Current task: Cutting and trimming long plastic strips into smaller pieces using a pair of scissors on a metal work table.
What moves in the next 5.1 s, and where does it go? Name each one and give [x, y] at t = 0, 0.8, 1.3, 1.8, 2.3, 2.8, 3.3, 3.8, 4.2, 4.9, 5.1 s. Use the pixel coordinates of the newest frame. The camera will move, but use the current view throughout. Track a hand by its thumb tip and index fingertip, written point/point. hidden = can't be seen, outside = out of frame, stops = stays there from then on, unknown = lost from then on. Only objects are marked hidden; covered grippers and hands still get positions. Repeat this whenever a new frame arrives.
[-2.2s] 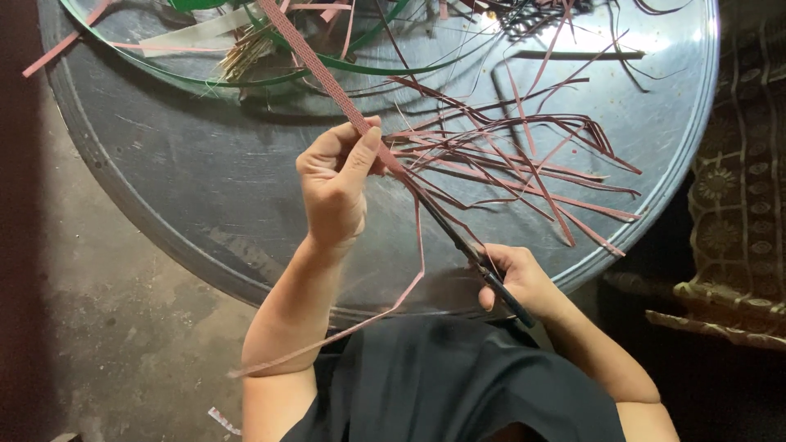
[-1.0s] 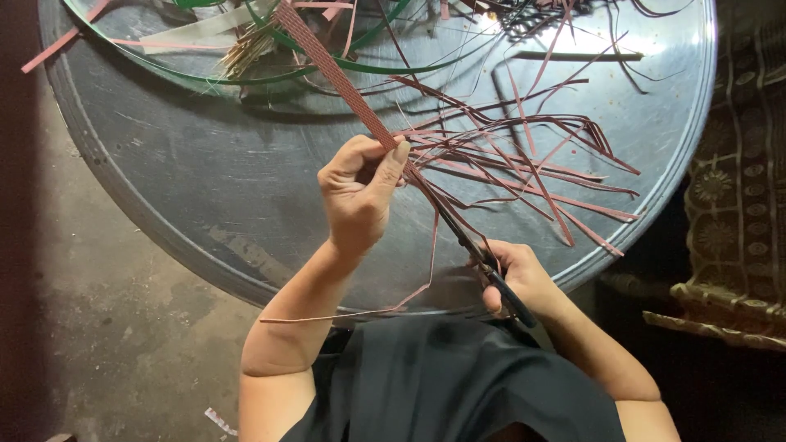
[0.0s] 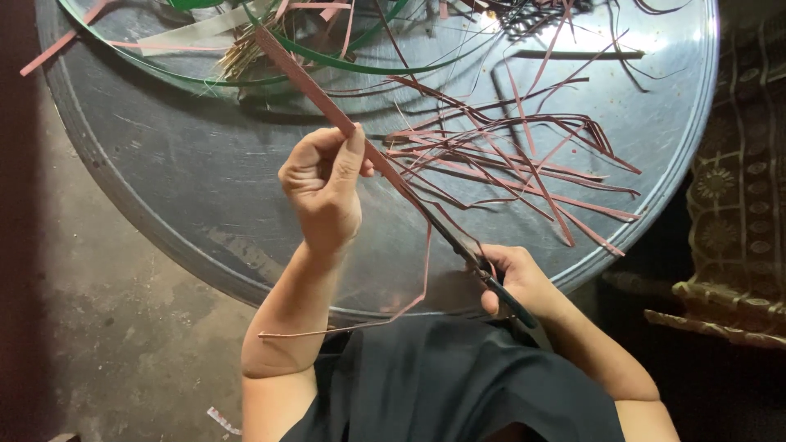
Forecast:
pink plastic strip: [393, 176] [408, 181] [410, 182] [406, 192] [423, 199] [422, 199] [428, 202] [433, 213] stops
left hand: [358, 134]/[363, 135] [386, 146]/[383, 156] [384, 145]/[383, 154] [359, 136]/[359, 139] [391, 151]/[384, 162] [389, 148]/[385, 160] [384, 142]/[372, 129] [380, 145]/[365, 136] [374, 142]/[363, 139] [371, 139]/[327, 97] [374, 136]/[336, 91]
right hand: [482, 311]/[486, 282] [492, 308]/[471, 275] [483, 303]/[471, 272] [480, 309]/[474, 278] [486, 308]/[471, 280] [477, 301]/[467, 273] [478, 304]/[468, 274] [487, 307]/[465, 274] [479, 302]/[460, 271] [474, 299]/[460, 270] [474, 289]/[455, 261]

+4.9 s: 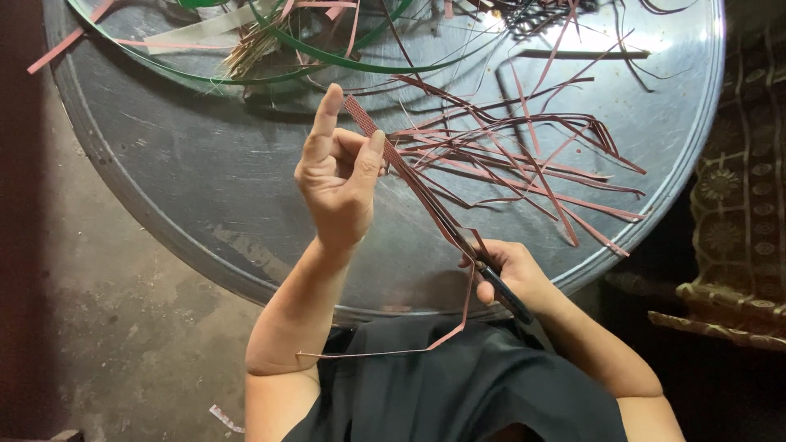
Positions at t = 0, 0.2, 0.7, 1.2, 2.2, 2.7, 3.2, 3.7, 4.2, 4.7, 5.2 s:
large black-handled scissors: [478, 262] [475, 254] [465, 239] [466, 239] [464, 227] [471, 225] [472, 214] [471, 216] [473, 217] [471, 212] [472, 205]
pink plastic strip: [436, 212] [437, 210] [434, 207] [438, 208] [445, 208] [452, 210] [461, 207] [460, 209] [463, 211] [465, 225] [470, 229]
left hand: [376, 137]/[333, 94] [379, 133]/[342, 89] [371, 128]/[333, 88] [362, 125]/[337, 95] [361, 129]/[338, 97] [359, 126]/[344, 99] [366, 126]/[354, 99] [366, 128]/[357, 100] [374, 131]/[365, 103] [390, 130]/[379, 102] [409, 138]/[383, 98]
right hand: [478, 297]/[464, 269] [478, 288]/[459, 260] [470, 275]/[453, 248] [471, 273]/[456, 253] [472, 263]/[456, 240] [470, 260]/[463, 241] [477, 249]/[468, 236] [473, 253]/[475, 241] [469, 254]/[478, 243] [483, 262]/[476, 248] [480, 248]/[477, 239]

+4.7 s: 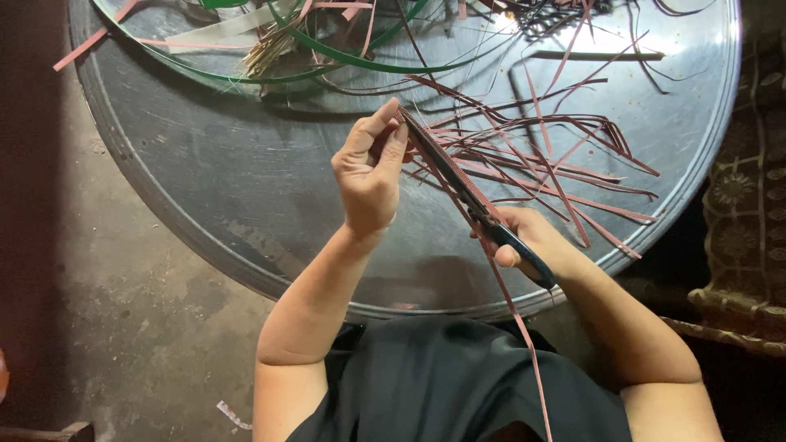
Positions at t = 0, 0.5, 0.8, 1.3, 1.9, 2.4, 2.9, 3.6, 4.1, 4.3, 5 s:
large black-handled scissors: [481, 212] [482, 205] [484, 202] [490, 197] [482, 194] [497, 195] [495, 180] [519, 172] [666, 200] [640, 200] [737, 275]
pink plastic strip: [475, 225] [480, 229] [477, 234] [453, 237] [461, 234] [477, 234] [482, 203] [437, 138] [468, 98] [434, 73] [484, 120]
left hand: [402, 131]/[391, 103] [420, 139]/[395, 99] [420, 139]/[401, 113] [428, 141]/[418, 126] [438, 145]/[424, 122] [428, 138]/[422, 117] [433, 149]/[435, 145] [374, 110]/[375, 116] [398, 81]/[378, 70] [363, 62]/[342, 52] [444, 80]/[408, 53]
right hand: [493, 262]/[486, 248] [490, 248]/[486, 239] [496, 240]/[488, 234] [515, 228]/[487, 223] [510, 221]/[486, 228] [501, 240]/[495, 222] [473, 232]/[524, 169] [499, 221]/[559, 171] [610, 227]/[662, 190] [610, 242]/[638, 213] [690, 319]/[674, 225]

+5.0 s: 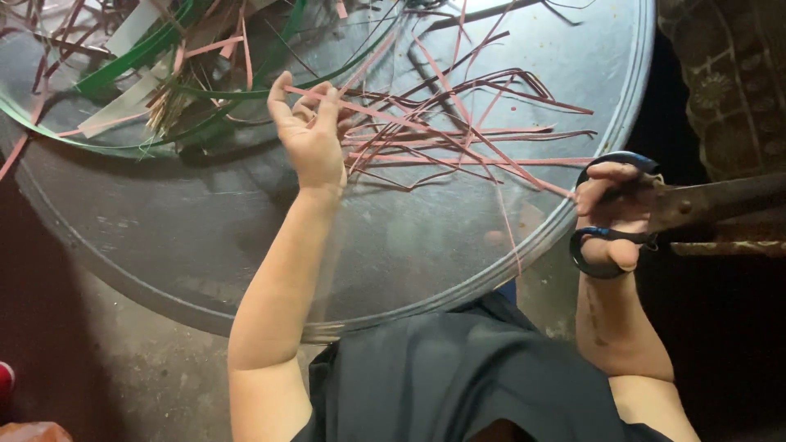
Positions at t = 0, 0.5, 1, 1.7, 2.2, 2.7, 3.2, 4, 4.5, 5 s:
large black-handled scissors: [666, 207] [584, 176] [573, 184] [573, 181] [557, 179] [495, 58] [503, 60] [451, 155] [430, 210] [427, 241]
pink plastic strip: [387, 117] [412, 92] [412, 92] [428, 75] [441, 61] [418, 77] [405, 104] [386, 93] stops
long bent pink plastic strip: [485, 12] [485, 12] [485, 12] [494, 32] [413, 24] [385, 29] [403, 41] [296, 110] [313, 97] [232, 104]
left hand: [329, 92]/[290, 76] [344, 75]/[287, 23] [416, 88]/[398, 88] [437, 63]/[435, 71] [411, 13]/[408, 17] [405, 49]/[417, 49] [396, 101]/[392, 61] [366, 188]/[363, 172] [368, 182]/[363, 182] [327, 173]/[322, 173]
right hand: [626, 266]/[600, 169] [559, 221]/[530, 183] [539, 227]/[522, 185] [541, 226]/[522, 185] [506, 210]/[515, 182] [450, 96]/[469, 78] [449, 91]/[469, 88] [402, 200]/[416, 180] [398, 227]/[408, 209] [419, 288]/[414, 243]

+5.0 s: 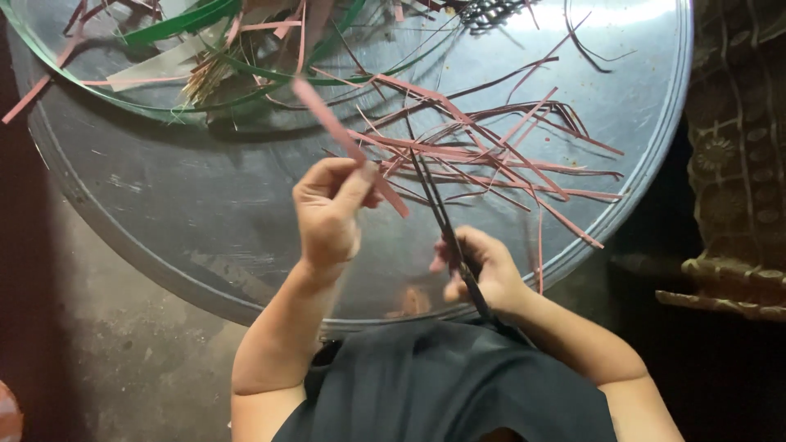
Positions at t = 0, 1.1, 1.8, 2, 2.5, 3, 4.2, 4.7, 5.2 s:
large black-handled scissors: [454, 252] [449, 275] [452, 275] [454, 274] stops
long bent pink plastic strip: [303, 83] [283, 85] [291, 86] [302, 71] [300, 78] [303, 80] [378, 70] stops
right hand: [443, 296]/[438, 251] [473, 337]/[433, 275] [486, 332]/[442, 283] [485, 330]/[447, 287] [473, 317]/[453, 281] [469, 319]/[457, 282] [473, 324]/[446, 280] [471, 321]/[448, 278] [466, 311]/[452, 280]

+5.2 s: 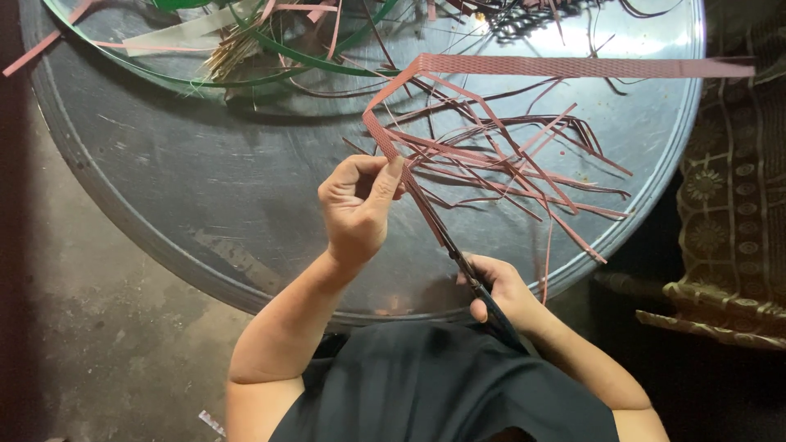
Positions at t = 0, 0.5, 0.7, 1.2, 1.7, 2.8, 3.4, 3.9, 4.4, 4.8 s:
long bent pink plastic strip: [424, 63] [415, 59] [404, 78] [363, 160] [402, 148] [399, 136] [404, 141] [397, 130] [340, 119] [335, 113]
left hand: [400, 162]/[398, 169] [399, 163]/[397, 170] [380, 152]/[381, 158] [340, 143]/[337, 152] [366, 149]/[362, 162] [371, 149]/[366, 159] [386, 155]/[380, 171] [390, 157]/[383, 177] [366, 141]/[368, 157] [358, 137]/[360, 155]
right hand: [479, 314]/[462, 283] [466, 314]/[463, 285] [467, 319]/[471, 285] [461, 318]/[471, 286] [476, 324]/[454, 277] [468, 312]/[462, 285] [473, 305]/[453, 280] [466, 307]/[459, 282] stops

